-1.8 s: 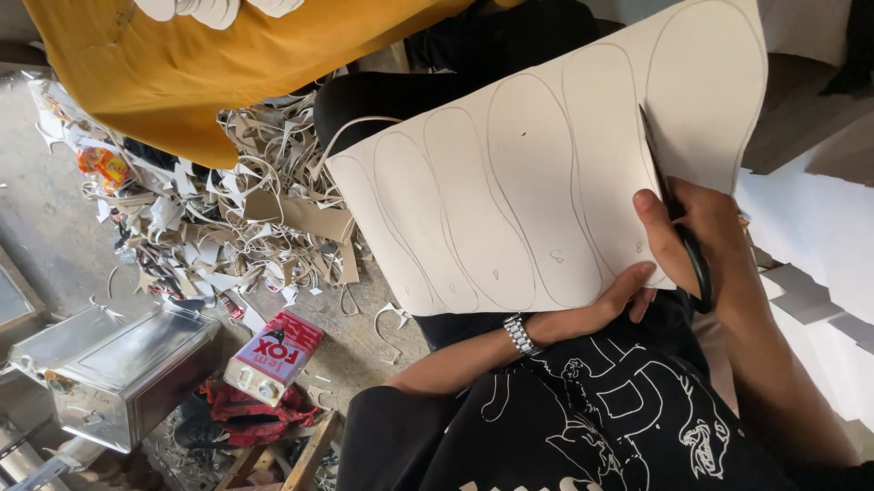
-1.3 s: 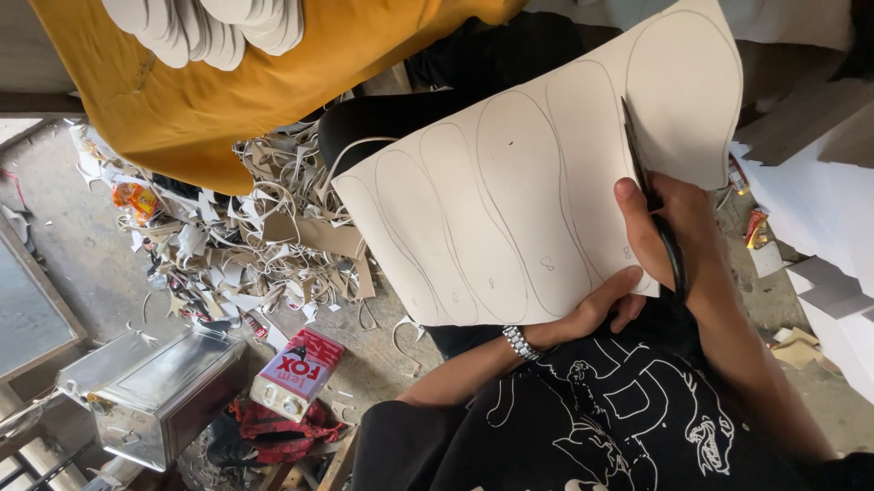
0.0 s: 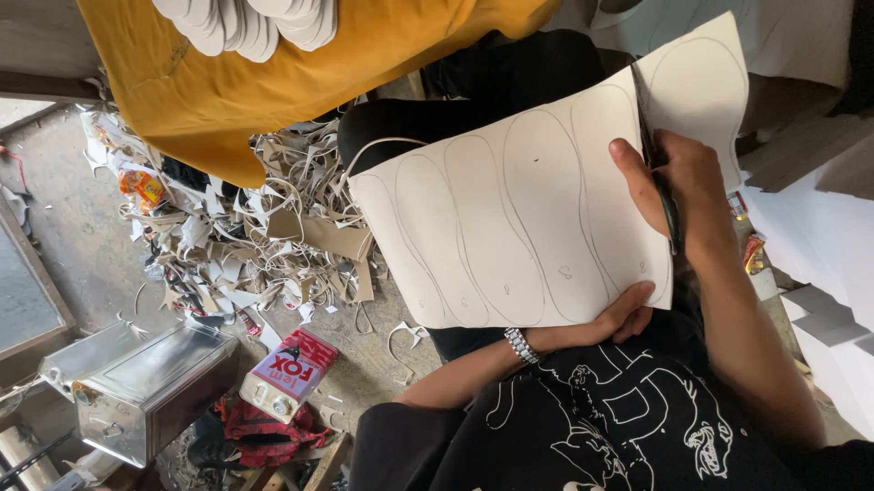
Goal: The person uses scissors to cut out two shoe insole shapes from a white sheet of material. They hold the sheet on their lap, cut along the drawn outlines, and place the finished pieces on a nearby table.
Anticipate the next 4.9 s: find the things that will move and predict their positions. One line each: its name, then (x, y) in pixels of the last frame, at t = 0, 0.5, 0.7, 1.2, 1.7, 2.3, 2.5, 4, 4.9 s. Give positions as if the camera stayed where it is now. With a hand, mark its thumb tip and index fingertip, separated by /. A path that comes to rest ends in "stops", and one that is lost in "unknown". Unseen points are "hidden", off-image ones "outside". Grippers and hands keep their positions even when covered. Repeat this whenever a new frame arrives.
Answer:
black-handled scissors: (658, 170) (650, 152) (652, 160) (665, 163) (738, 215) (594, 281) (594, 281) (610, 275) (607, 285)
large white sheet with drawn insole outlines: (519, 211) (399, 259) stops
white insole piece: (696, 106) (696, 106) (689, 78) (733, 50) (630, 274) (379, 326) (384, 315) (330, 380) (395, 345)
left hand: (652, 276)/(621, 334) (683, 256)/(675, 218) (702, 31)/(641, 14) outside/(686, 6) (599, 196)/(573, 139) (470, 259)/(459, 280) (466, 255)/(463, 255) (481, 292)/(440, 334) (506, 279)/(483, 315)
right hand: (612, 143)/(652, 183) (608, 139)/(659, 173) (610, 144)/(653, 174) (614, 170)/(652, 170) (657, 214)/(715, 256) (566, 336)/(591, 285) (559, 337)/(599, 284) (555, 317)/(601, 262) (568, 332)/(608, 281)

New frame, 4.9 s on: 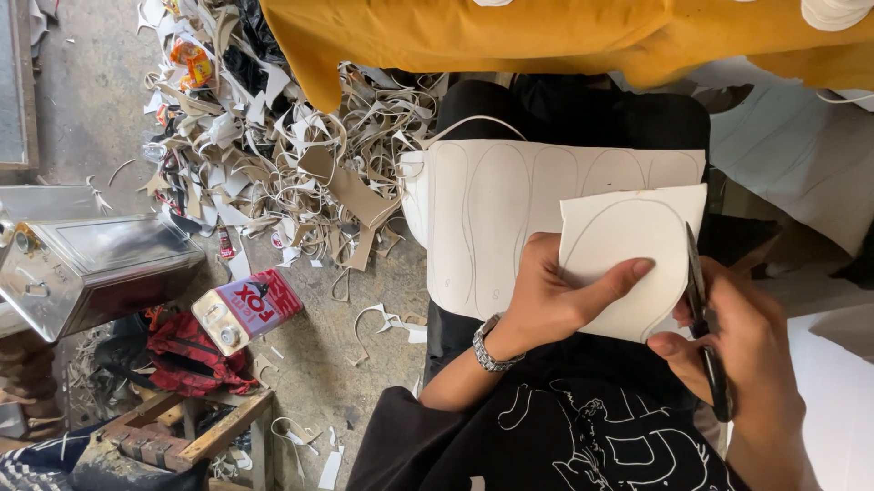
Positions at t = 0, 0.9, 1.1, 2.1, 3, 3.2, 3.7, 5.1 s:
black-handled scissors: (701, 316) (695, 310) (700, 316) (716, 315) (713, 317) (712, 318) (707, 305) (709, 336)
white insole piece: (628, 259) (623, 260) (627, 263) (628, 274) (596, 293) (595, 296) (579, 270) (541, 284)
left hand: (645, 267)/(594, 294) (639, 268)/(579, 294) (642, 276)/(578, 299) (635, 290)/(620, 292) (614, 301)/(586, 298) (611, 303)/(582, 299) (542, 253)/(557, 245) (605, 277)/(598, 276)
right hand: (653, 344)/(689, 316) (644, 344)/(679, 309) (652, 356)/(676, 288) (651, 347)/(694, 297) (649, 354)/(693, 311) (647, 351)/(689, 310) (652, 336)/(680, 297) (654, 371)/(683, 317)

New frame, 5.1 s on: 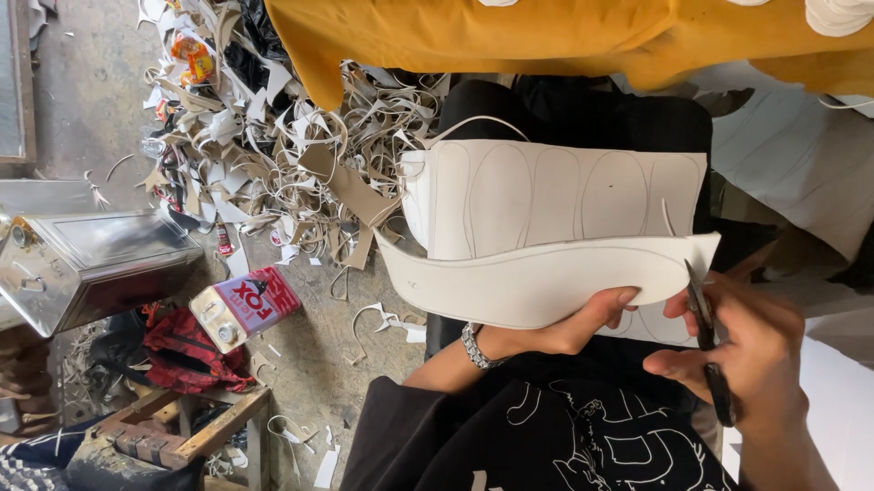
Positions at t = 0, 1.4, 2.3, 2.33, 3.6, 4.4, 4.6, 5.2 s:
black-handled scissors: (706, 334) (721, 335) (714, 329) (714, 329) (705, 319) (701, 317) (700, 311) (694, 310)
white insole piece: (539, 282) (529, 244) (547, 241) (547, 241) (556, 231) (581, 243) stops
left hand: (603, 276)/(596, 274) (567, 283)/(614, 308) (580, 294)/(623, 318) (580, 295)/(623, 318) (593, 264)/(600, 260) (611, 276)/(589, 302) (611, 277)/(582, 305) (616, 281)/(580, 309)
right hand: (650, 369)/(680, 316) (652, 369)/(698, 320) (647, 373)/(696, 292) (649, 373)/(696, 293) (635, 362)/(699, 305) (634, 367)/(709, 309) (629, 352)/(716, 319) (626, 355)/(689, 298)

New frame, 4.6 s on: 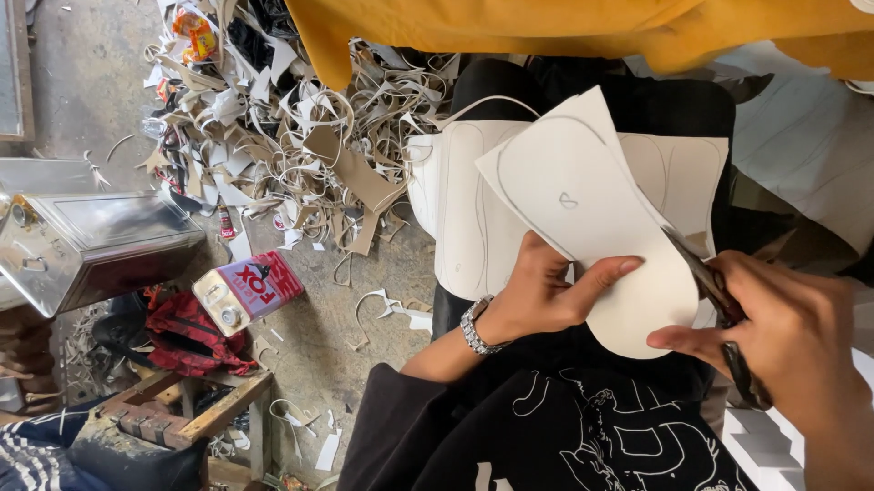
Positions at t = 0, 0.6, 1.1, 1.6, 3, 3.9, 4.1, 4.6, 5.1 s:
black-handled scissors: (718, 300) (712, 299) (707, 296) (687, 295) (680, 302) (690, 301) (699, 302) (707, 295) (714, 301)
white insole piece: (601, 225) (603, 226) (613, 222) (621, 232) (622, 226) (640, 237) (644, 242) (651, 246) (651, 255)
left hand: (632, 263)/(600, 292) (638, 267)/(597, 295) (641, 274)/(600, 296) (624, 226)/(584, 279) (624, 225)/(595, 270) (649, 248)/(614, 286) (655, 256)/(621, 292) (659, 258)/(614, 297) (658, 274)/(627, 283)
right hand: (644, 341)/(734, 309) (641, 343)/(707, 287) (637, 338)/(703, 286) (621, 343)/(693, 293) (624, 339)/(677, 300) (631, 350)/(690, 288) (637, 355)/(696, 280) (638, 344)/(701, 267) (647, 342)/(706, 269)

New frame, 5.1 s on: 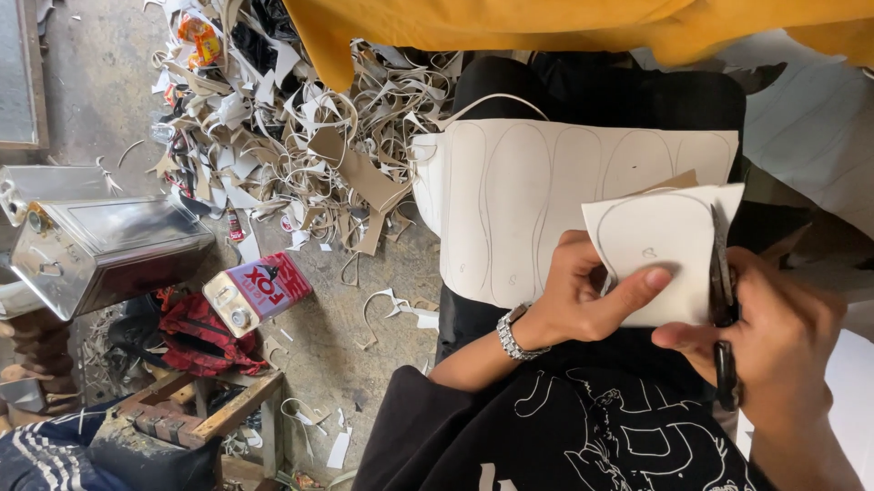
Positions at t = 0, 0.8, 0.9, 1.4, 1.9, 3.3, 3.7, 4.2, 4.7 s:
black-handled scissors: (722, 300) (735, 313) (735, 313) (731, 311) (732, 308) (739, 309) (714, 307) (732, 308) (740, 309)
white insole piece: (655, 254) (650, 276) (646, 277) (624, 283) (616, 291) (562, 269) (571, 236) (563, 234) (561, 213)
left hand: (663, 274)/(631, 282) (670, 276)/(661, 280) (668, 279)/(660, 280) (658, 290)/(631, 299) (656, 294)/(637, 297) (531, 240)/(557, 250) (682, 248)/(688, 286) (662, 281)/(689, 266) (611, 256)/(668, 274)
right hand: (653, 342)/(714, 266) (658, 357)/(721, 306) (660, 359)/(728, 312) (665, 372)/(730, 316) (659, 367)/(748, 319) (680, 346)/(720, 302) (657, 345)/(692, 293) (668, 356)/(714, 298) (674, 356)/(723, 297)

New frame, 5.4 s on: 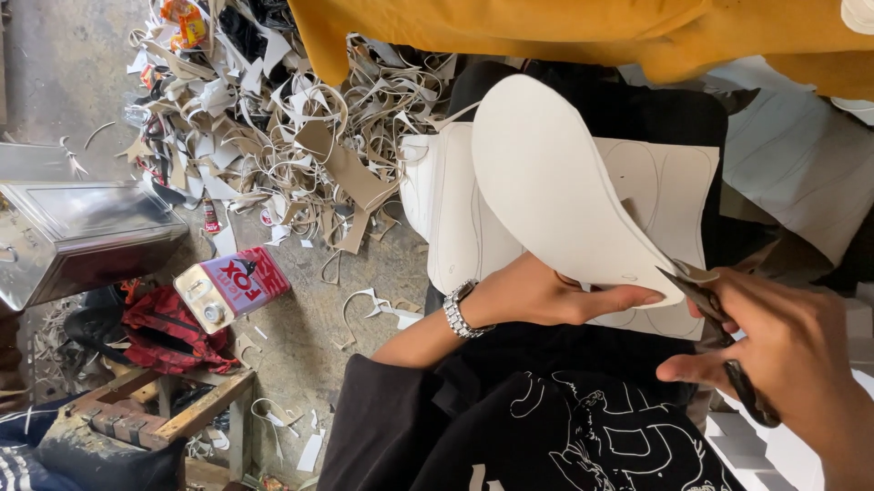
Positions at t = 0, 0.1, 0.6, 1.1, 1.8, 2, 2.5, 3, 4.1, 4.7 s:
black-handled scissors: (718, 325) (718, 322) (703, 324) (690, 319) (679, 319) (676, 316) (672, 307) (680, 302) (650, 329) (625, 361)
white insole piece: (563, 202) (570, 200) (564, 191) (571, 190) (581, 201) (582, 208) (621, 183) (610, 189) (569, 176) (563, 135)
left hand: (651, 303)/(665, 268) (649, 304)/(666, 270) (623, 256)/(597, 293) (627, 263)/(607, 295) (634, 275)/(628, 286) (635, 274)/(631, 279) (634, 266)/(619, 282) (634, 223)/(611, 261) (573, 180)/(562, 194) (577, 170)/(550, 185)
right hand: (653, 369)/(712, 324) (651, 358)/(712, 325) (638, 358)/(696, 317) (632, 366)/(701, 323) (624, 349)/(661, 292) (620, 357)/(661, 297) (625, 347)/(653, 291) (620, 332)/(672, 299) (639, 367)/(608, 298) (603, 343)/(586, 336)

